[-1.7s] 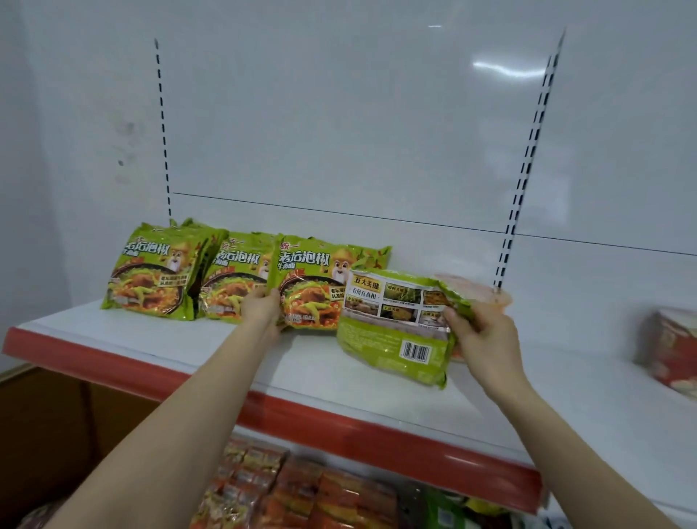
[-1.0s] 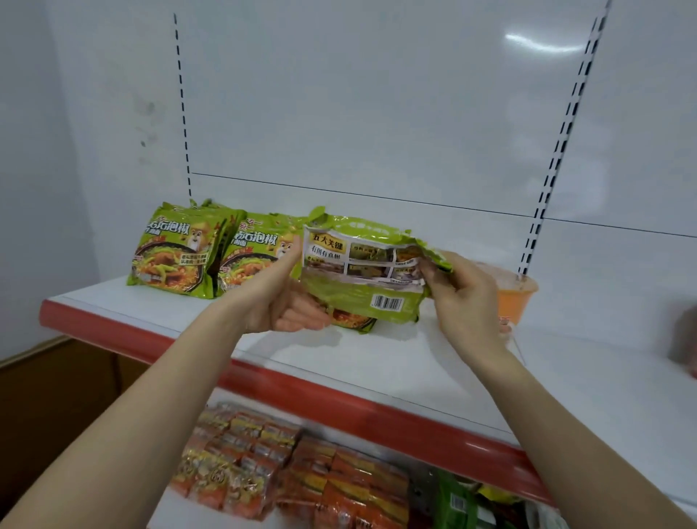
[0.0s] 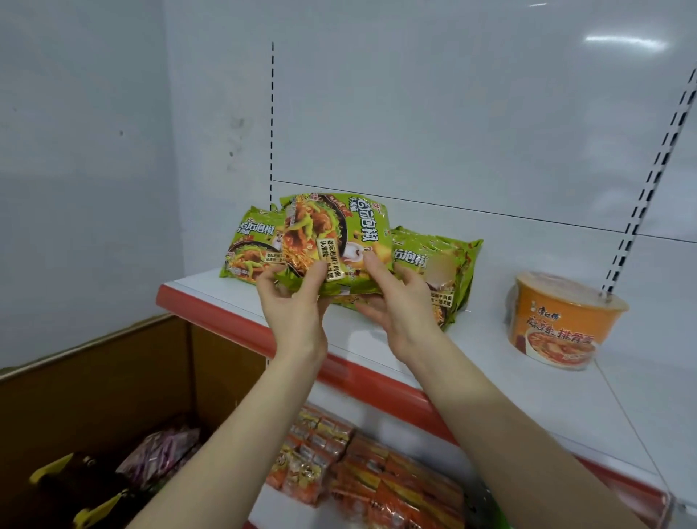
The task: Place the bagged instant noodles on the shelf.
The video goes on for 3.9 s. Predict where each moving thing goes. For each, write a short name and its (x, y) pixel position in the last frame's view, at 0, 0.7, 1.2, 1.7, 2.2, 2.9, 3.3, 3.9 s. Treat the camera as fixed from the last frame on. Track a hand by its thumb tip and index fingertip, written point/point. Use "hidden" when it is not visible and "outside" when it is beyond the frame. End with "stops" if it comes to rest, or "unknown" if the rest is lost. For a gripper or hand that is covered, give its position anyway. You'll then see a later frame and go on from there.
green instant noodle bag: (335, 244) (268, 235) (247, 254) (254, 256) (231, 269) stops
left hand: (323, 263)/(292, 261) (278, 309)/(271, 330) (278, 304)/(271, 327) (281, 305)/(275, 323) (130, 447)/(123, 458) outside outside outside
right hand: (362, 257)/(367, 261) (298, 226)/(317, 211) (265, 241)/(277, 232) (277, 238)/(291, 231) (75, 340)/(81, 341) outside outside outside

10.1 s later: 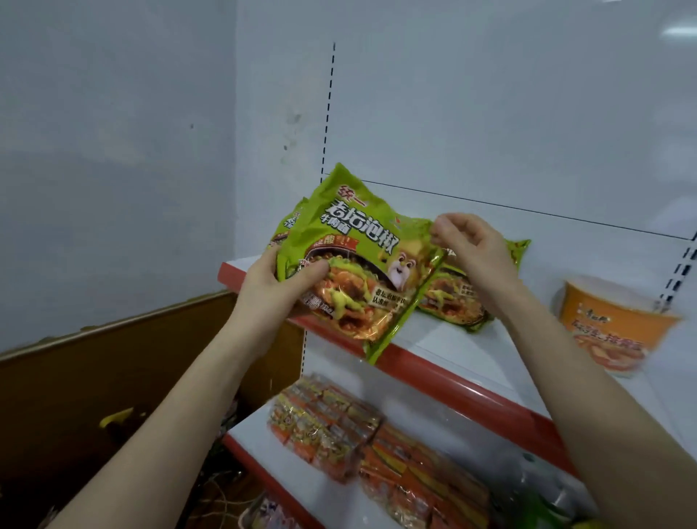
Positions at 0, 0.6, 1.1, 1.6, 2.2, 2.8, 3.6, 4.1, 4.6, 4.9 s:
green instant noodle bag: (355, 262) (472, 278) (450, 286) stops
left hand: (331, 266)/(319, 246) (436, 350)/(412, 337) (438, 347)/(407, 346) (437, 356)/(408, 329) outside outside outside outside outside outside
right hand: (435, 217)/(432, 218) (491, 285)/(498, 290) (469, 296)/(485, 310) (474, 264)/(474, 260) (165, 421)/(170, 422) outside outside outside outside outside

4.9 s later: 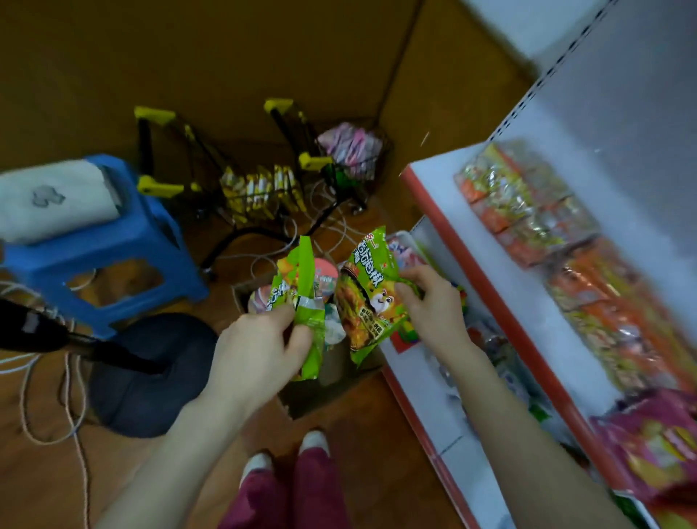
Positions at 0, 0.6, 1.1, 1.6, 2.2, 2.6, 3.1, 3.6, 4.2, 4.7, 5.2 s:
green instant noodle bag: (372, 294) outside hidden outside outside outside stops
green instant noodle bag: (298, 303) (593, 102) hidden hidden hidden hidden hidden hidden hidden outside outside
left hand: (304, 331)/(283, 345) (643, 86)/(472, 169) unknown
right hand: (395, 281)/(397, 271) outside unknown

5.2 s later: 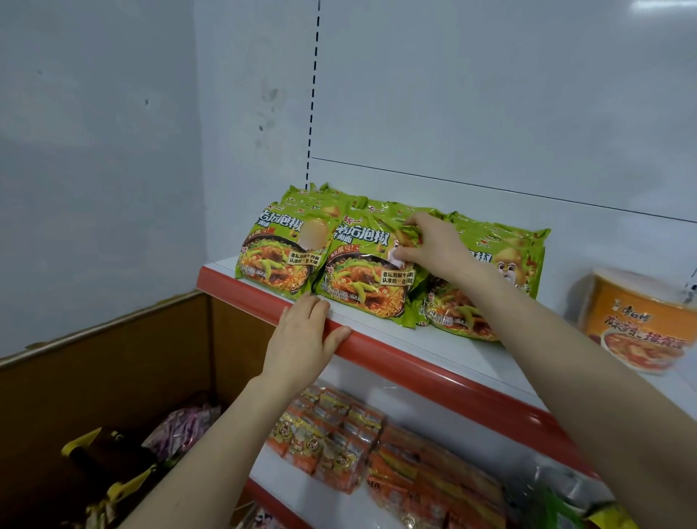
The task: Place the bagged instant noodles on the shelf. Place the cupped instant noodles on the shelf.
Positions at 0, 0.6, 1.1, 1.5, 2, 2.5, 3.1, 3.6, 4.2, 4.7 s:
left hand: (348, 324)/(329, 303) (348, 324)/(329, 303) (348, 324)/(327, 290) (289, 383)/(266, 396) outside outside outside outside outside outside
right hand: (392, 250)/(403, 223) (366, 285)/(378, 256) (367, 274)/(380, 254) (263, 282)/(267, 284) (106, 503)/(112, 496) outside outside outside outside outside

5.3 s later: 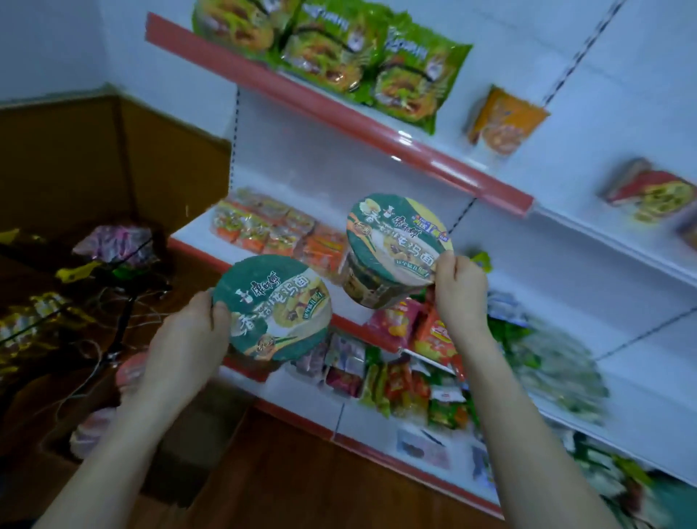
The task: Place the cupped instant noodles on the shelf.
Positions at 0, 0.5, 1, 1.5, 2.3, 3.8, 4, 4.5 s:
green noodle cup with purple lid label: (394, 251) (654, 350) outside outside outside outside outside outside
green noodle cup: (271, 313) (478, 318) outside outside outside outside outside outside
left hand: (220, 298)/(218, 319) (450, 275)/(446, 302) outside outside outside outside outside outside
right hand: (452, 246)/(437, 272) outside/(687, 375) outside outside outside outside outside outside

